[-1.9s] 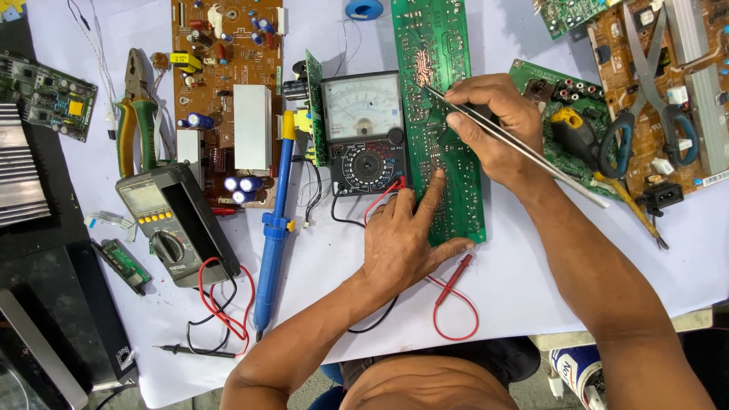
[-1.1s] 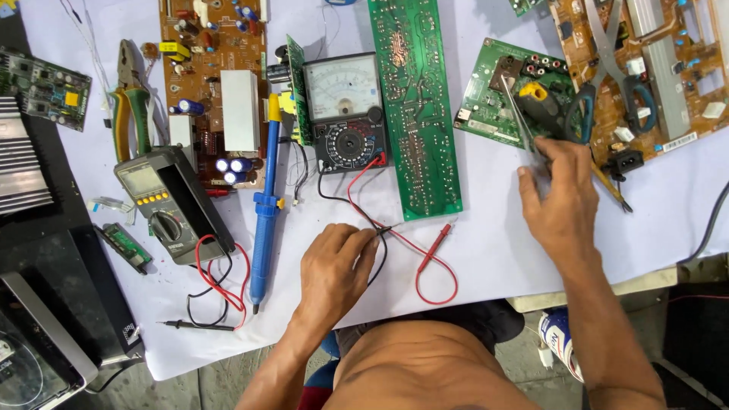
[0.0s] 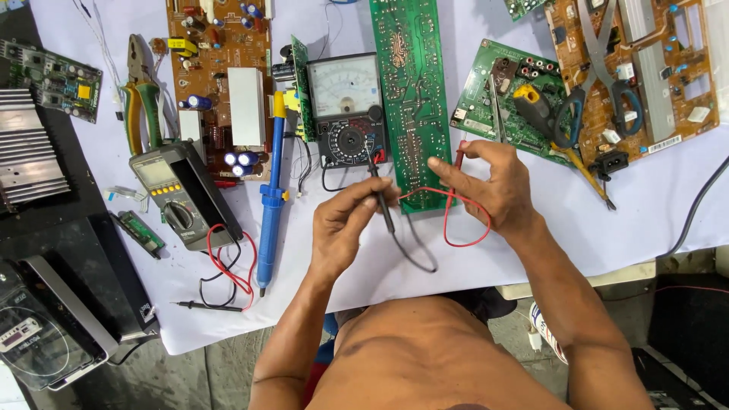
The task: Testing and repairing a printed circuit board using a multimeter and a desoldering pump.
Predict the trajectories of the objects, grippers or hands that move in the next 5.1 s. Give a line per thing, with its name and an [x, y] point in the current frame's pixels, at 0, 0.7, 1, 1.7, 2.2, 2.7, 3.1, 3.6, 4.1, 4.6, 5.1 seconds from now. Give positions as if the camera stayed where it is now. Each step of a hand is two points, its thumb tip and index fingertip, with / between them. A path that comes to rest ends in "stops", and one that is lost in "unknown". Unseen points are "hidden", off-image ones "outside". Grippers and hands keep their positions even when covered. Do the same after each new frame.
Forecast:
red multimeter probe: [458, 163] [437, 151] [438, 152] [436, 149] [434, 147] [435, 146] [435, 146] [435, 147] [438, 137] [441, 133] [444, 126]
black multimeter probe: [382, 203] [386, 168] [385, 171] [385, 173] [385, 172] [386, 172] [386, 170] [386, 171] [386, 162] [384, 163] [400, 152]
left hand: [377, 200]/[391, 184] [400, 157]/[398, 144] [399, 155]/[400, 145] [397, 154]/[401, 146] [399, 153]/[404, 144] [398, 153]/[403, 145] [398, 152]/[402, 141] [400, 152]/[401, 139] [399, 144]/[402, 131] [399, 142]/[402, 128] [414, 133]/[417, 121]
right hand: [450, 181]/[435, 160] [421, 147]/[420, 136] [425, 148]/[422, 138] [423, 143]/[420, 135] [422, 142]/[419, 133] [421, 141]/[420, 133] [422, 141]/[421, 131] [420, 139]/[420, 130] [422, 127]/[420, 124] [428, 123]/[426, 116] [427, 117]/[429, 111]

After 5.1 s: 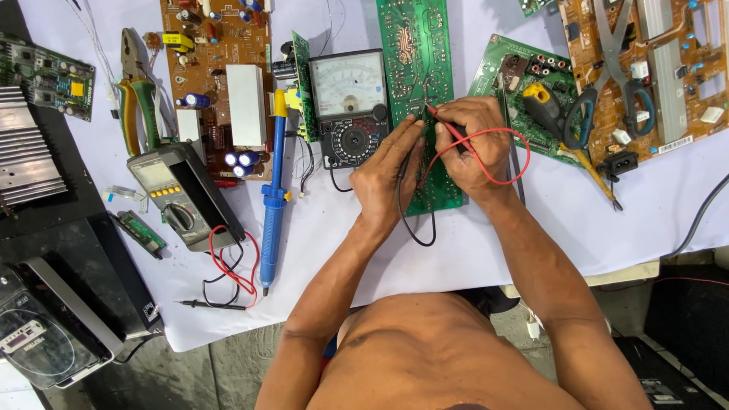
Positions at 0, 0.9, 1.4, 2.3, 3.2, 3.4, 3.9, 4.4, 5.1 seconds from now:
long green circuit board: [419, 90] [419, 90] [419, 90] [423, 91] [428, 102] [438, 114] stops
red multimeter probe: [452, 130] [454, 130] [439, 175] [436, 124] [454, 127] [460, 138] [451, 136] [449, 135] [466, 124]
black multimeter probe: [407, 157] [410, 158] [390, 178] [375, 144] [391, 152] [389, 166] [396, 159] [394, 158] [390, 154]
left hand: [422, 137]/[425, 125] [423, 136]/[427, 123] [412, 168]/[416, 150] [389, 126]/[388, 112] [403, 137]/[404, 121] [405, 148]/[406, 133] [408, 142]/[412, 128] [407, 140]/[408, 125] [402, 138]/[402, 125]
right hand: [436, 121]/[437, 115] [438, 119]/[437, 114] [442, 179]/[427, 174] [415, 107]/[413, 93] [429, 116]/[428, 112] [439, 129]/[439, 123] [429, 124]/[429, 117] [427, 120]/[426, 114] [442, 114]/[441, 105]

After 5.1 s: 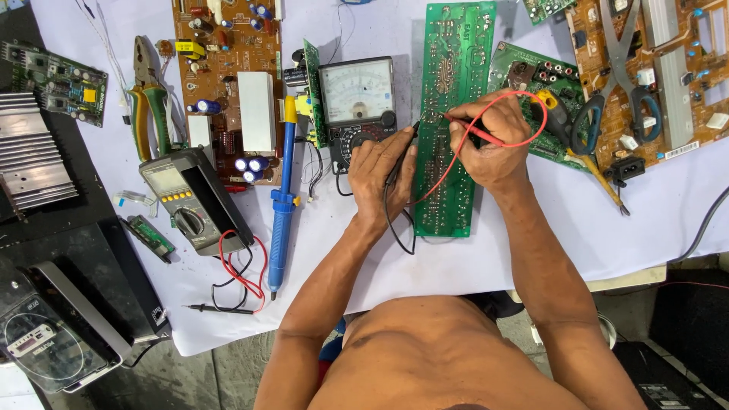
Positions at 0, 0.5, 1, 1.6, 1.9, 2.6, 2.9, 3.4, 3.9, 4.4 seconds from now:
red multimeter probe: [476, 131] [469, 137] [475, 129] [473, 127] [472, 126] [473, 121] [473, 118] [473, 114] [484, 125] [484, 123]
black multimeter probe: [401, 161] [406, 159] [408, 157] [409, 154] [409, 154] [413, 149] stops
left hand: [413, 145]/[413, 132] [419, 141]/[420, 128] [422, 137]/[424, 121] [423, 135]/[425, 119] [421, 135]/[424, 120] [427, 124]/[427, 110] [427, 119]/[427, 104] [426, 116]/[428, 101] [432, 126]/[437, 112] [431, 121]/[434, 107]
right hand: [452, 121]/[451, 112] [444, 121]/[441, 113] [453, 112]/[452, 103] [450, 109]/[449, 99] [450, 110]/[451, 102] [451, 104]/[452, 95] [450, 101]/[454, 92] [450, 98]/[455, 85] [462, 108]/[463, 98] [464, 105]/[466, 94]

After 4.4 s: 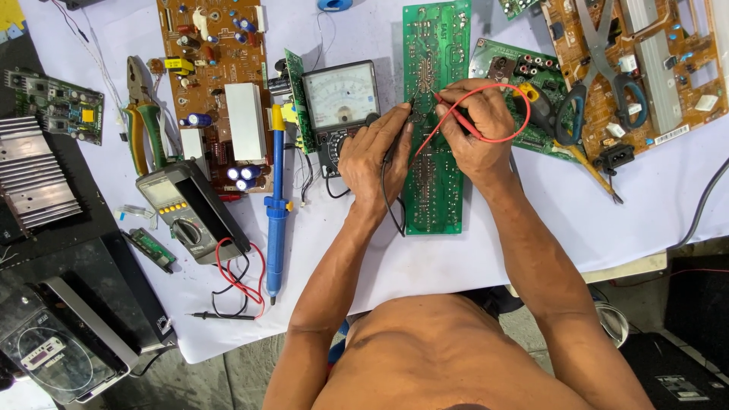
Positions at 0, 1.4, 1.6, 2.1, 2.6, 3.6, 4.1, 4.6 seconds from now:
red multimeter probe: [462, 120] [463, 106] [463, 108] [458, 107] [453, 107] [462, 112] [471, 107] [477, 107]
black multimeter probe: [394, 143] [396, 133] [396, 132] [393, 132] [395, 126] [393, 128] [395, 135] [397, 135]
left hand: [409, 120]/[411, 107] [409, 113]/[410, 95] [410, 113]/[410, 97] [412, 109]/[412, 94] [411, 104]/[414, 87] [411, 105]/[412, 90] [415, 114]/[421, 101] [419, 113]/[423, 100]
right hand: [441, 103]/[442, 92] [441, 89]/[445, 81] [439, 90]/[442, 82] [437, 86]/[438, 81] [433, 90]/[434, 75] [441, 98]/[440, 91] [447, 91]/[445, 86] [454, 94]/[453, 90]

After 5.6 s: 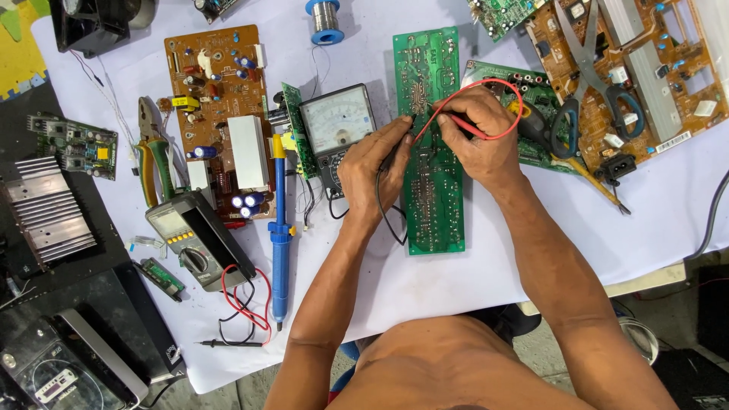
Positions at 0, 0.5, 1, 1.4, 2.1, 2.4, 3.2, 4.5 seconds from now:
left hand: [408, 134]/[413, 121] [410, 138]/[413, 127] [404, 140]/[405, 124] [406, 143]/[411, 126] [406, 142]/[410, 128] [408, 140]/[411, 124] [413, 136]/[417, 119] [404, 149]/[410, 141]
right hand: [440, 112]/[439, 107] [441, 116]/[441, 110] [438, 116]/[438, 110] [438, 119]/[436, 107] [438, 115]/[439, 103] [437, 118]/[439, 108] [438, 111]/[436, 97] [438, 131]/[436, 127]

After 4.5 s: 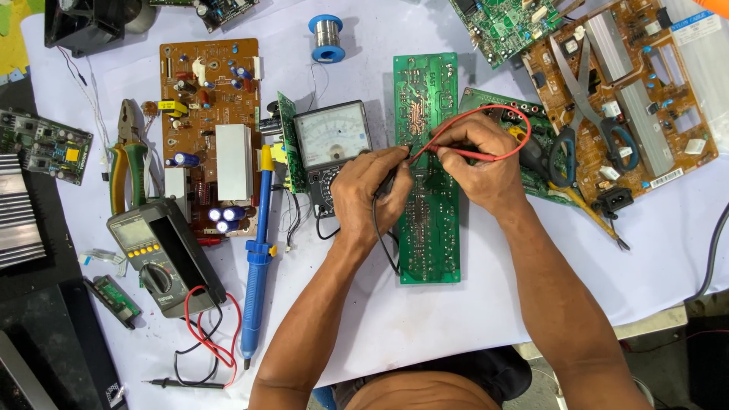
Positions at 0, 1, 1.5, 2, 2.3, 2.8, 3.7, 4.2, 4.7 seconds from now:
right hand: [439, 147]/[437, 142] [444, 140]/[443, 137] [441, 139]/[440, 140] [437, 137]/[437, 133] [438, 135]/[435, 135] [440, 135]/[439, 134] [433, 137]/[433, 132] [428, 142]/[430, 138] [423, 144]/[424, 137]

